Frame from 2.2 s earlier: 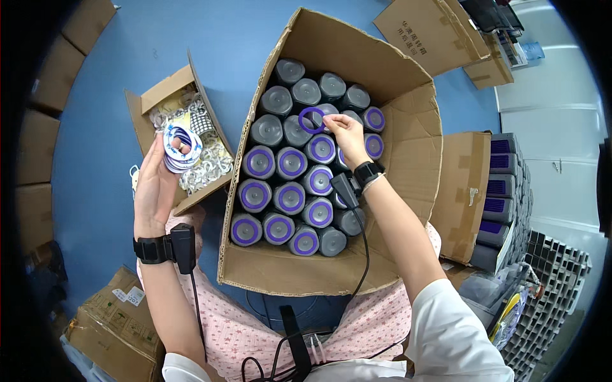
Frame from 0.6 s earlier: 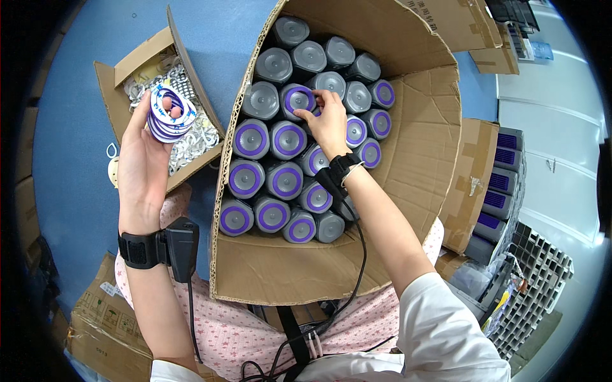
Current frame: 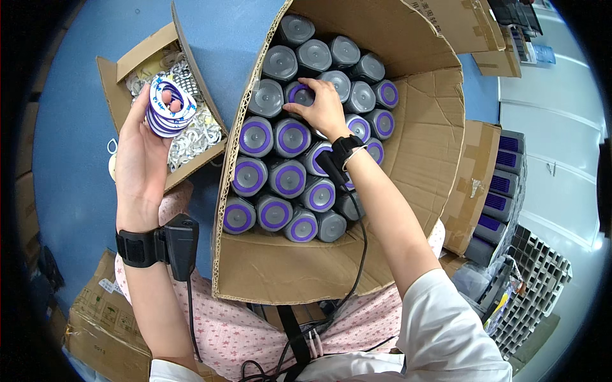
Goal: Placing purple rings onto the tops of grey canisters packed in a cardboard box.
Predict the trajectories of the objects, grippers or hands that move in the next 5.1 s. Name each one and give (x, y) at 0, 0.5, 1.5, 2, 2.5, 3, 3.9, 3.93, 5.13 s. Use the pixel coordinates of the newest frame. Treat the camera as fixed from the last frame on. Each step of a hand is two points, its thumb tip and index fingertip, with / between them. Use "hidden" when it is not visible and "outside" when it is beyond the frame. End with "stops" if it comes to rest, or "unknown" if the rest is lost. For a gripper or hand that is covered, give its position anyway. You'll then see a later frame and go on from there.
right hand: (290, 107)/(304, 79) (287, 102)/(302, 77) (302, 84)/(304, 79) (292, 97)/(308, 78) (298, 91)/(307, 80) (306, 92)/(317, 85) (305, 116)/(316, 101) (305, 117)/(316, 102) (302, 109)/(320, 75)

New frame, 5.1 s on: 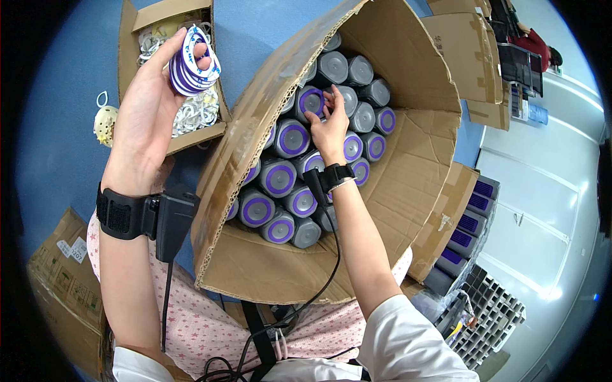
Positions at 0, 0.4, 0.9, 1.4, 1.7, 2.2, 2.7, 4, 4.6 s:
stack of purple rings with white backing: (193, 63) (193, 62) (194, 61) (189, 62) (193, 61) (192, 62) (192, 62) (164, 60) (176, 58)
left hand: (174, 38)/(195, 37) (172, 37)/(194, 36) (171, 38)/(193, 34) (170, 34)/(192, 32) (172, 34)/(193, 32) (171, 38)/(191, 35) (170, 36)/(192, 35) (143, 32)/(170, 29) (154, 27)/(183, 26)
right hand: (306, 114)/(333, 87) (304, 117)/(326, 88) (309, 118)/(328, 98) (311, 115)/(324, 89) (320, 108)/(325, 89) (291, 111)/(316, 91) (318, 98)/(315, 90) (307, 121)/(321, 93) (306, 122)/(318, 94)

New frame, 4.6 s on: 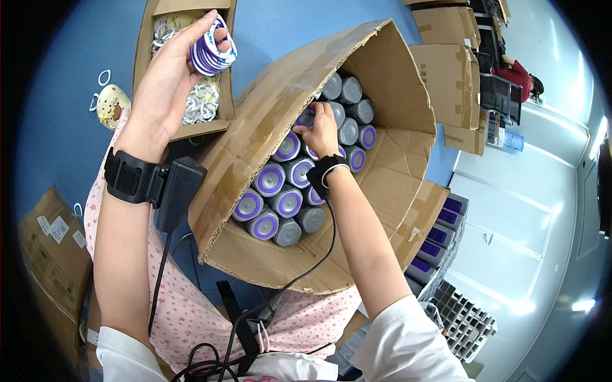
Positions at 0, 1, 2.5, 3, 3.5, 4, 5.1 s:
stack of purple rings with white backing: (212, 48) (208, 46) (221, 42) (237, 71) (225, 84) (181, 50) (246, 85)
purple ring: hidden hidden hidden hidden hidden (194, 37) (267, 80)
white backing paper ring: hidden hidden (230, 34) (253, 64) (239, 81) (204, 68) hidden
left hand: (204, 14)/(222, 21) (188, 19)/(203, 16) (207, 16)/(225, 16) (233, 52)/(252, 35) (218, 60)/(246, 44) (170, 29)/(187, 26) (258, 66)/(268, 44)
right hand: (297, 130)/(311, 105) (294, 127)/(317, 106) (308, 137)/(303, 130) (277, 71)/(286, 52) (262, 49)/(262, 46) (233, 87)/(234, 82) (270, 109)/(283, 91)

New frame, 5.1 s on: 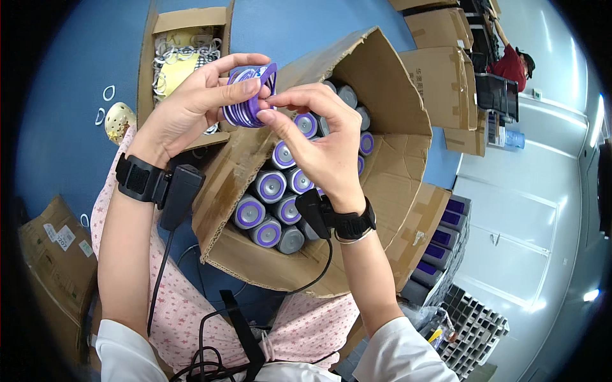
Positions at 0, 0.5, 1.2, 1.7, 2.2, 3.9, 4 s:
stack of purple rings with white backing: (249, 95) (248, 71) (230, 71) stops
purple ring: (267, 91) (336, 105) (275, 111) stops
left hand: (259, 78)/(267, 59) (247, 54)/(252, 47) (225, 47)/(229, 47) stops
right hand: (270, 116)/(281, 100) (346, 116)/(344, 115) (287, 111)/(287, 110) (284, 112)/(285, 112) (284, 112)/(285, 112) (269, 121)/(292, 112) (269, 122)/(292, 111)

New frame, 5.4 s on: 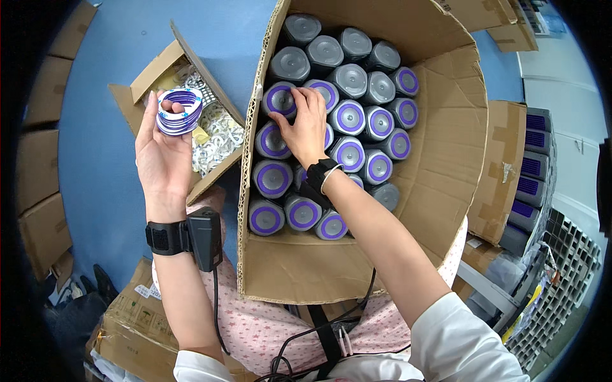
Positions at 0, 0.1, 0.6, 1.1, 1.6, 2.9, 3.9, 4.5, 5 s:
stack of purple rings with white backing: (179, 111) (179, 113) (182, 116) (184, 112) (147, 135) (129, 137) (160, 110) (168, 107) (167, 107)
purple ring: hidden hidden hidden hidden hidden (134, 123) (242, 37) (356, 75) (349, 79)
white backing paper ring: hidden hidden hidden (187, 102) (146, 128) (186, 86) hidden hidden hidden
left hand: (152, 102)/(162, 95) (153, 101)/(163, 94) (154, 107)/(163, 100) (150, 115)/(166, 91) (162, 145)/(136, 98) (131, 142)/(113, 112) (149, 112)/(146, 80) (142, 107)/(152, 95) (138, 107)/(151, 95)
right hand: (278, 116)/(298, 89) (272, 115)/(293, 87) (282, 109)/(295, 84) (298, 44)/(298, 41) (152, 142)/(153, 127) (197, 98)/(211, 93) (279, 31)/(265, 41) (352, 86)/(352, 80) (347, 92)/(345, 84)

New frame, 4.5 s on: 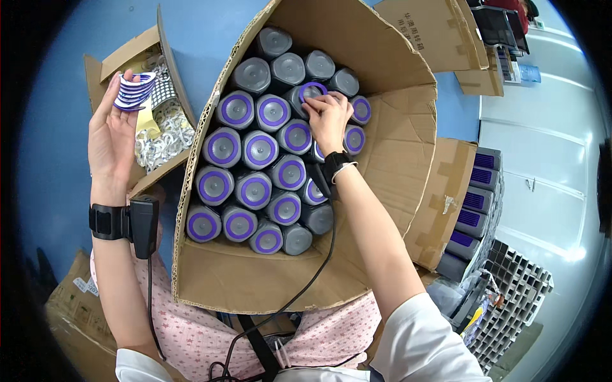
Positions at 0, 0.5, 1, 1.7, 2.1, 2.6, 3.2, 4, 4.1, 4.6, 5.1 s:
stack of purple rings with white backing: (134, 91) (133, 91) (137, 92) (133, 92) (134, 90) (134, 90) (126, 90) (126, 99) (125, 98) outside hidden
purple ring: (314, 96) (307, 99) (307, 100) (306, 100) (307, 100) (309, 102) (309, 99) (311, 101) (313, 101) (312, 112) (312, 112)
left hand: (112, 83)/(123, 74) (109, 82)/(123, 73) (109, 84)/(125, 74) (101, 85)/(121, 74) (99, 85)/(124, 74) (99, 84)/(124, 76) (89, 88)/(116, 77) (92, 95)/(114, 84) (101, 91)/(117, 82) unknown
right hand: (308, 106)/(309, 101) (302, 111)/(301, 103) (300, 112)/(301, 103) (294, 109)/(320, 89) (296, 115)/(319, 89) (313, 107)/(320, 93) (298, 107)/(315, 88) (303, 107)/(337, 90) (310, 106)/(347, 95) outside outside

